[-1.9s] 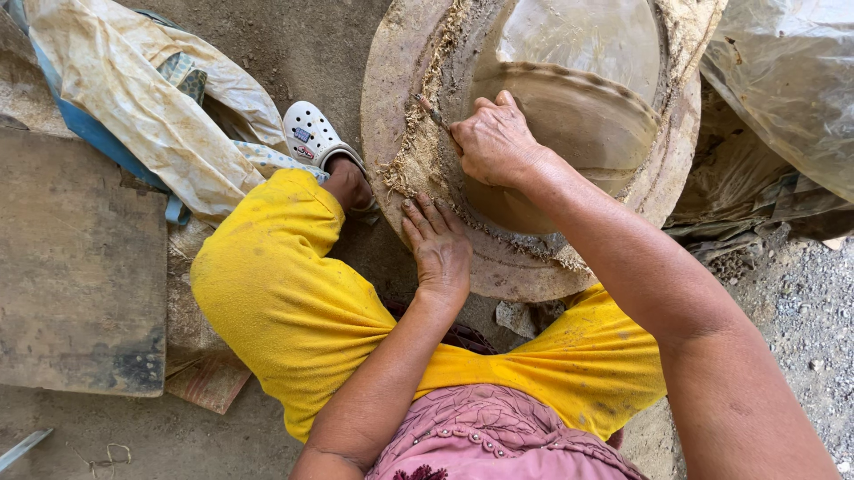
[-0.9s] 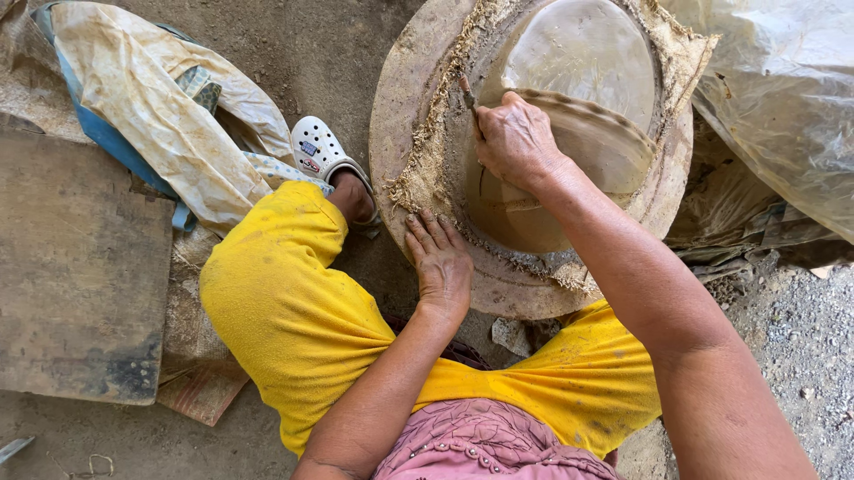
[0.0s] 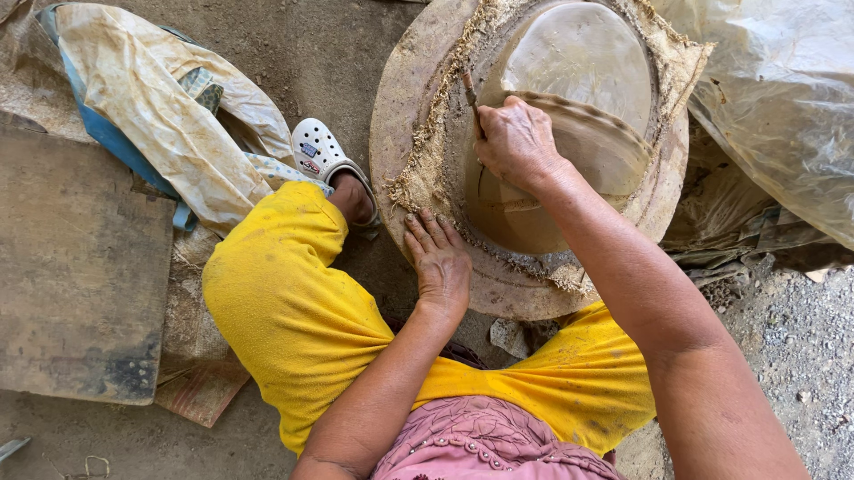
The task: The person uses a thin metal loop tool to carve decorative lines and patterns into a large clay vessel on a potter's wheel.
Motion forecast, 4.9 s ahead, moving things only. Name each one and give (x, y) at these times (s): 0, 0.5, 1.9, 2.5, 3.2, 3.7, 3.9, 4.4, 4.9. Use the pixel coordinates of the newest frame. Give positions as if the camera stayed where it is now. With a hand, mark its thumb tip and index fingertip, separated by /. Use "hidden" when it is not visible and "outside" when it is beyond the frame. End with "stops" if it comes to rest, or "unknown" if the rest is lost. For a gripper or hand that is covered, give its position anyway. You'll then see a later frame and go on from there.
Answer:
thin metal carving tool: (475, 109) (501, 97) (563, 129) (595, 128) (536, 108) (522, 111) (524, 111) (519, 128) (555, 133)
left hand: (447, 252)/(439, 216) (448, 254)/(440, 216) (443, 249)/(435, 214) (456, 239)/(439, 206) (436, 253)/(429, 205) (431, 240)/(428, 207) (431, 243)/(428, 207) (429, 242)/(427, 209) (456, 261)/(435, 202)
right hand: (484, 136)/(490, 136) (500, 131)/(509, 129) (547, 127)/(552, 138) (570, 123)/(573, 132) (521, 132)/(525, 129) (511, 135)/(521, 125) (514, 131)/(518, 120) (527, 120)/(522, 131) (541, 136)/(544, 143)

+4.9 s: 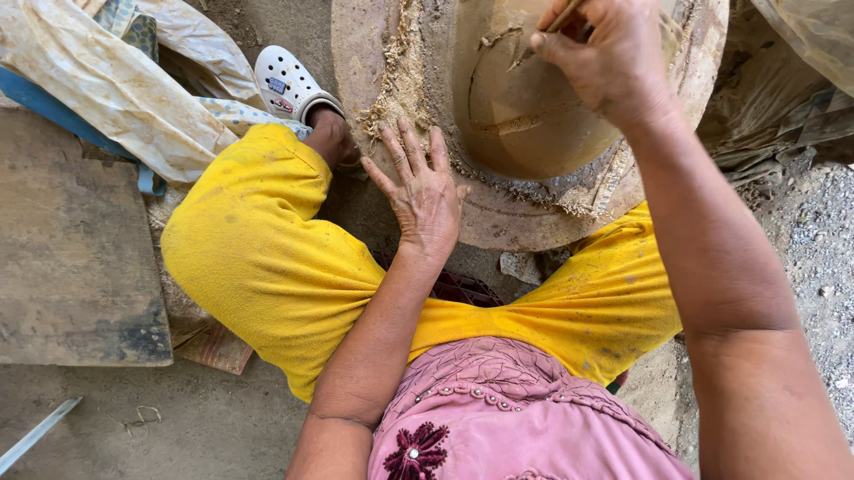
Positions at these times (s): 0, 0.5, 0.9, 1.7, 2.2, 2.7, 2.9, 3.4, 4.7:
thin metal carving tool: (560, 19) (566, 10) (582, 6) (646, 20) (683, 43) (693, 54) (739, 55) (623, 33) (628, 40)
left hand: (464, 196)/(431, 132) (434, 178)/(427, 134) (434, 179)/(428, 135) (442, 197)/(427, 135) (446, 204)/(425, 133) (449, 210)/(424, 134) (446, 206)/(422, 134) stops
right hand: (543, 26)/(546, 36) (542, 24)/(549, 27) (552, 12)/(560, 19) (592, 19)/(602, 22) (612, 23)/(623, 34) (629, 27)/(639, 38) (663, 22)/(671, 31) (603, 34)/(614, 30) (643, 31)/(653, 28)

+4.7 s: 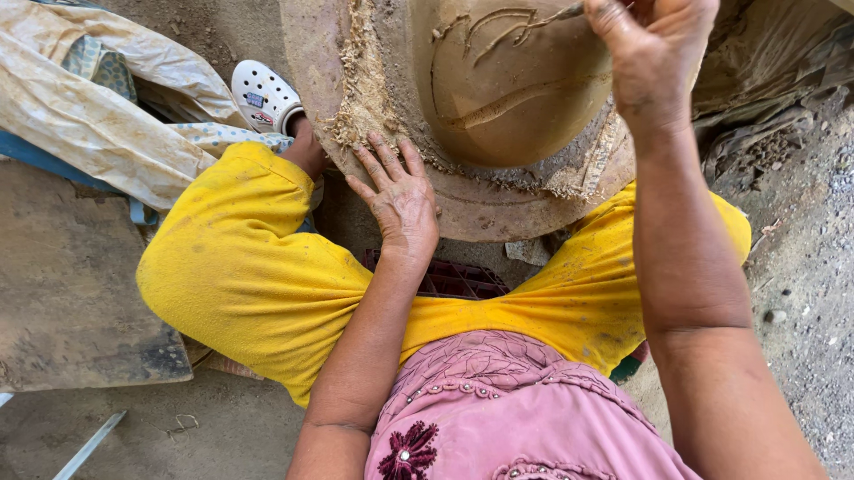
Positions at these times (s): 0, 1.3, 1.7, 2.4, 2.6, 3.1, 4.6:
thin metal carving tool: (576, 11) (690, 39) (696, 55) (642, 42) (600, 38) hidden (631, 62)
right hand: outside (620, 16)/(633, 37) (634, 26)/(646, 35) (634, 42)/(660, 54) (623, 32)/(627, 40) (645, 16)/(635, 30) (654, 53)/(661, 61)

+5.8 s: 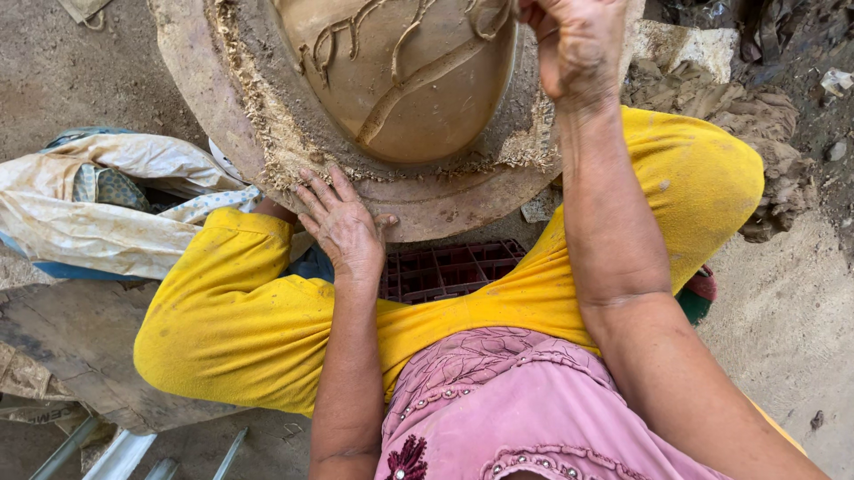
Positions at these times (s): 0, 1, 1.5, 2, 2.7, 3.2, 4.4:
thin metal carving tool: hidden hidden hidden (591, 34) (485, 157) (469, 72) (341, 66)
left hand: (393, 221)/(327, 165) (394, 219)/(325, 162) (386, 193)/(332, 163) (383, 118)/(369, 111) (413, 142)/(395, 150) (316, 39)/(302, 28) (295, 52)/(290, 62)

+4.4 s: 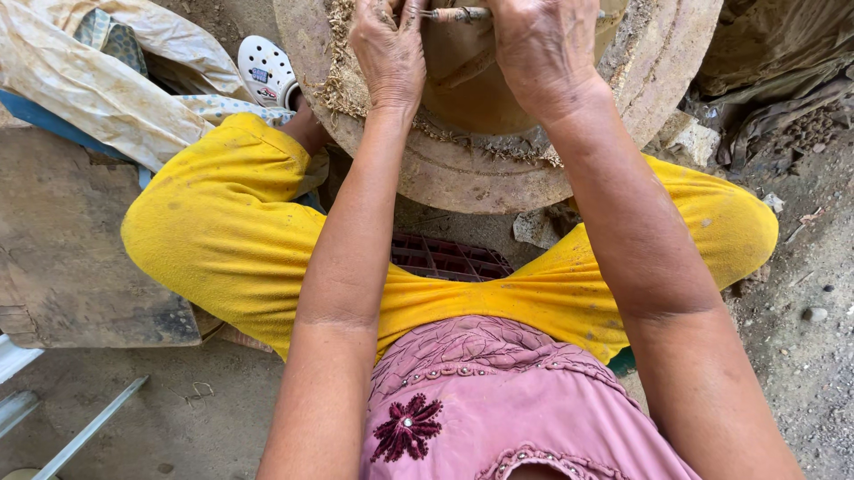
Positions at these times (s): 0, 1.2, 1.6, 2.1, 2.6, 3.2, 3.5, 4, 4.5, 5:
thin metal carving tool: (480, 13) (504, 93) (524, 148) (580, 187) (555, 233) (493, 178) (470, 157) (463, 153) stops
left hand: outside/(404, 1) (423, 73)/(424, 76) (460, 160)/(461, 157) (488, 175)/(502, 186) (489, 184)/(485, 186) (399, 153)/(367, 97) (422, 169)/(374, 108) (417, 164)/(370, 103) stops
right hand: outside (489, 57)/(489, 57) (496, 154)/(494, 149) (599, 185)/(551, 183) (522, 225)/(517, 211) (473, 147)/(474, 150) (461, 128)/(461, 136) (459, 125)/(453, 130) stops

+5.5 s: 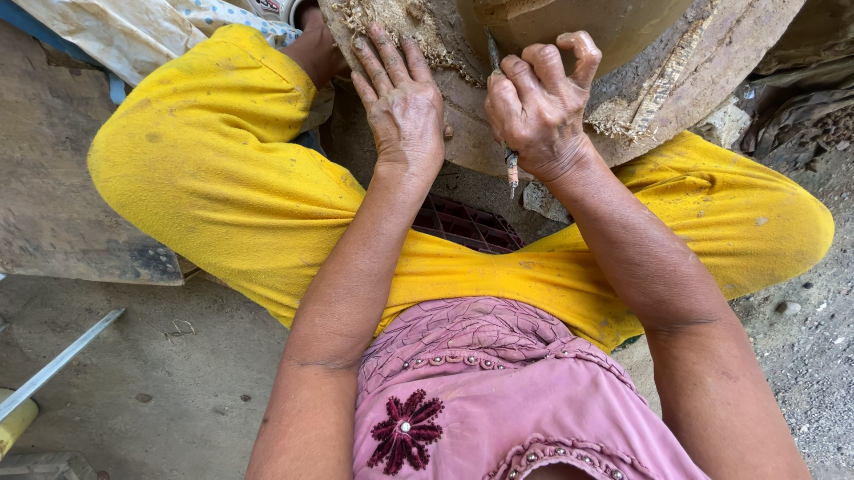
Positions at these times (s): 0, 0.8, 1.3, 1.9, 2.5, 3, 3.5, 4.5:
thin metal carving tool: (503, 117) (517, 124) (531, 132) (546, 140) (566, 145) (588, 145) (605, 145) (595, 146)
large clay vessel: (567, 20) (569, 20) (566, 23) (559, 24) (553, 32) stops
left hand: (439, 118)/(401, 37) (434, 117)/(399, 34) (405, 88)/(393, 21) (393, 71)/outside (388, 75)/outside (402, 88)/outside (396, 80)/outside (388, 70)/outside
right hand: (512, 77)/(506, 83) (524, 87)/(518, 96) (532, 96)/(527, 101) (540, 99)/(542, 111) (558, 107)/(559, 115) (567, 105)/(581, 117) (579, 112)/(587, 113) (563, 106)/(573, 114)

